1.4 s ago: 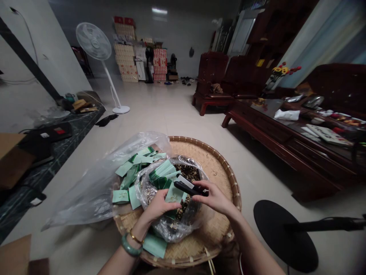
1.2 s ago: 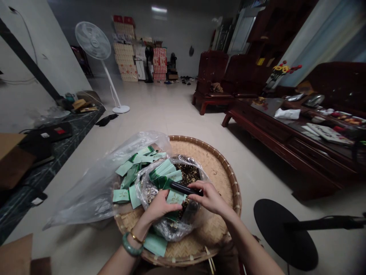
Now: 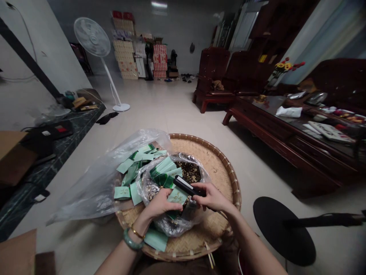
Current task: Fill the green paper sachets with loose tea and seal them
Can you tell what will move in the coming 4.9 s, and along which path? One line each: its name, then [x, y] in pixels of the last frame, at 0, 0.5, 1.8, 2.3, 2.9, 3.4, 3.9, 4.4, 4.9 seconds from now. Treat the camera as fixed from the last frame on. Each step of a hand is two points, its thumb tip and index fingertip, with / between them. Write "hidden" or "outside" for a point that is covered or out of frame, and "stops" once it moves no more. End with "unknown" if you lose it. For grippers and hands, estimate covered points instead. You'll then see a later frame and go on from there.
black handheld heat sealer: [190, 189] [190, 189] [198, 188] [198, 188] [198, 188] [196, 186] [195, 185] [194, 201] [191, 201]
green paper sachet: [178, 196] [178, 196] [178, 199] [178, 191] [179, 194] [134, 160] hidden hidden hidden
green paper sachet: hidden hidden hidden hidden hidden [176, 187] [177, 187] [170, 173] [170, 170]
left hand: [184, 209]/[181, 203] [184, 208]/[182, 203] [177, 186]/[181, 191] [174, 188]/[173, 186] [177, 191]/[177, 191] [133, 165]/[128, 159] [172, 189]/[173, 184] [163, 173]/[161, 174] [167, 174]/[164, 178]
right hand: [193, 197]/[186, 190] [193, 198]/[185, 194] [183, 193]/[187, 182] [186, 191]/[189, 185] [186, 192]/[188, 186] [199, 188]/[197, 184] [198, 190]/[196, 178] [200, 210]/[194, 197] [200, 210]/[191, 196]

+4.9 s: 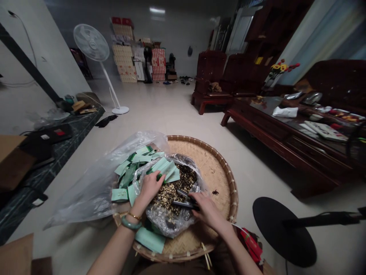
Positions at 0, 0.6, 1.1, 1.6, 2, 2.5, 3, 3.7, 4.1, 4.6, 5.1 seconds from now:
green paper sachet: [167, 172] [171, 169] [165, 167] [173, 178] [175, 186] [175, 179] [174, 183] [171, 188] [167, 188] [164, 184] [163, 181]
left hand: [164, 176]/[162, 179] [168, 171]/[170, 173] [165, 171]/[165, 174] [172, 182]/[168, 186] [175, 184]/[175, 188] [169, 182]/[171, 179] [167, 185]/[170, 173] [167, 194]/[173, 180] [163, 194]/[168, 182] [166, 187]/[164, 176] [165, 185]/[162, 176]
right hand: [197, 211]/[188, 197] [190, 211]/[182, 197] [193, 213]/[186, 200] [182, 174]/[180, 161] [183, 178]/[178, 172] [183, 179]/[182, 179] [176, 188]/[172, 186] [170, 189]/[166, 195] [171, 189]/[166, 191] [186, 179]/[181, 175] [181, 185]/[172, 173]

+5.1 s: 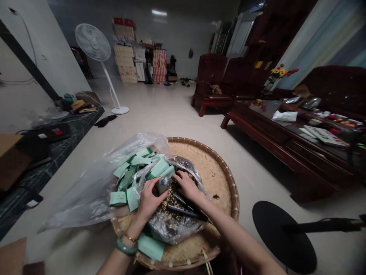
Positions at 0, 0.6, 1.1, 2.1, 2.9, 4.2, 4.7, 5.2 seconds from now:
green paper sachet: [164, 184] [163, 172] [165, 179] [166, 183] [166, 184] [166, 186] [163, 191] [168, 183]
left hand: [165, 189]/[162, 179] [167, 177]/[162, 168] [167, 186]/[163, 175] [169, 188]/[168, 176] [170, 188]/[168, 176] [169, 192]/[168, 178] [163, 195]/[168, 188] [171, 188]/[170, 177]
right hand: [181, 188]/[172, 176] [179, 185]/[172, 176] [182, 185]/[177, 179] [175, 179]/[171, 174] [176, 178]/[168, 176] [176, 187]/[171, 191] [173, 196]/[167, 199] [175, 183]/[172, 184]

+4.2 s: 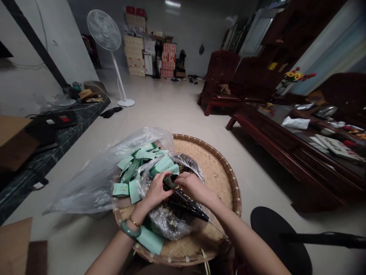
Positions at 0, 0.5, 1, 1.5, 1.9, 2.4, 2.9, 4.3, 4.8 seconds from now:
green paper sachet: [169, 183] [167, 187] [172, 180] [175, 176] [175, 192] [177, 185] [179, 189] [169, 181] [171, 181]
left hand: [172, 189]/[172, 174] [165, 192]/[171, 185] [174, 185]/[174, 174] [174, 189]/[177, 180] [179, 180]/[176, 184] [179, 176]/[177, 176] [186, 187]/[184, 185] [169, 184]/[168, 168] [165, 181]/[173, 174]
right hand: [179, 185]/[174, 188] [177, 194]/[171, 196] [179, 181]/[177, 181] [184, 172]/[184, 176] [179, 178]/[180, 180] [179, 181]/[184, 187] [181, 181]/[183, 180] [189, 189]/[184, 187] [189, 187]/[186, 186]

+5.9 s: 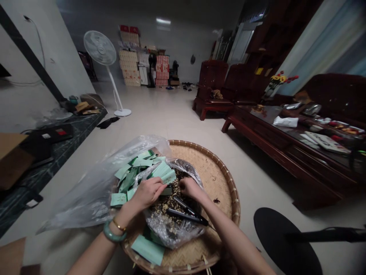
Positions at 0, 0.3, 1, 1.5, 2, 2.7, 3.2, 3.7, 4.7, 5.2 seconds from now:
black handheld heat sealer: [188, 213] [188, 213] [188, 213] [188, 213] [188, 213] [188, 213] [188, 213] [188, 213] [183, 210] [190, 187]
green paper sachet: [166, 190] [167, 189] [165, 185] [168, 188] [168, 184] [172, 192] [169, 193] [171, 196] [161, 187] [170, 194]
left hand: [165, 185]/[164, 191] [166, 188]/[167, 190] [165, 189]/[169, 191] [164, 189]/[167, 191] [171, 193]/[171, 179] [180, 200]/[178, 195] [173, 196]/[176, 188] [171, 201]/[180, 192] [170, 190]/[167, 186] [178, 203]/[176, 197]
right hand: [184, 190]/[179, 188] [185, 185]/[181, 182] [172, 186]/[167, 183] [179, 183]/[179, 180] [172, 179]/[173, 181] [166, 180]/[174, 185] [182, 200]/[177, 199] [180, 196]/[179, 201] [186, 221]/[184, 204] [188, 195]/[187, 187]

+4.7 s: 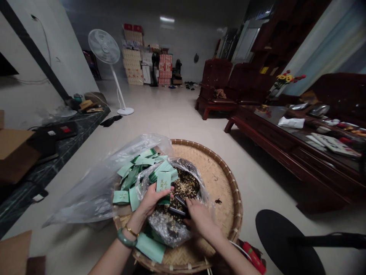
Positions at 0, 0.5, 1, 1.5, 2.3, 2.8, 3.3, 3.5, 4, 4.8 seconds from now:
black handheld heat sealer: [185, 209] [192, 187] [188, 191] [188, 190] [195, 182] [197, 182] [200, 186] [194, 198] [197, 185] [194, 185]
green paper sachet: [164, 186] [172, 193] [176, 200] [176, 199] [179, 197] [182, 205] [180, 204] [183, 203] [181, 203] [179, 195]
left hand: [172, 189]/[170, 185] [180, 202]/[178, 197] [183, 206]/[180, 201] [183, 205]/[181, 200] [184, 197]/[183, 195] [183, 195]/[185, 201] [187, 204]/[186, 203] [189, 207]/[187, 205] [187, 205]/[186, 204] [185, 196]/[182, 197]
right hand: [188, 221]/[186, 203] [191, 195]/[189, 186] [186, 197]/[184, 191] [187, 198]/[185, 191] [191, 191]/[193, 180] [189, 197]/[193, 185] [196, 200]/[196, 182] [194, 207]/[191, 191] [196, 193]/[193, 187] [193, 189]/[191, 185]

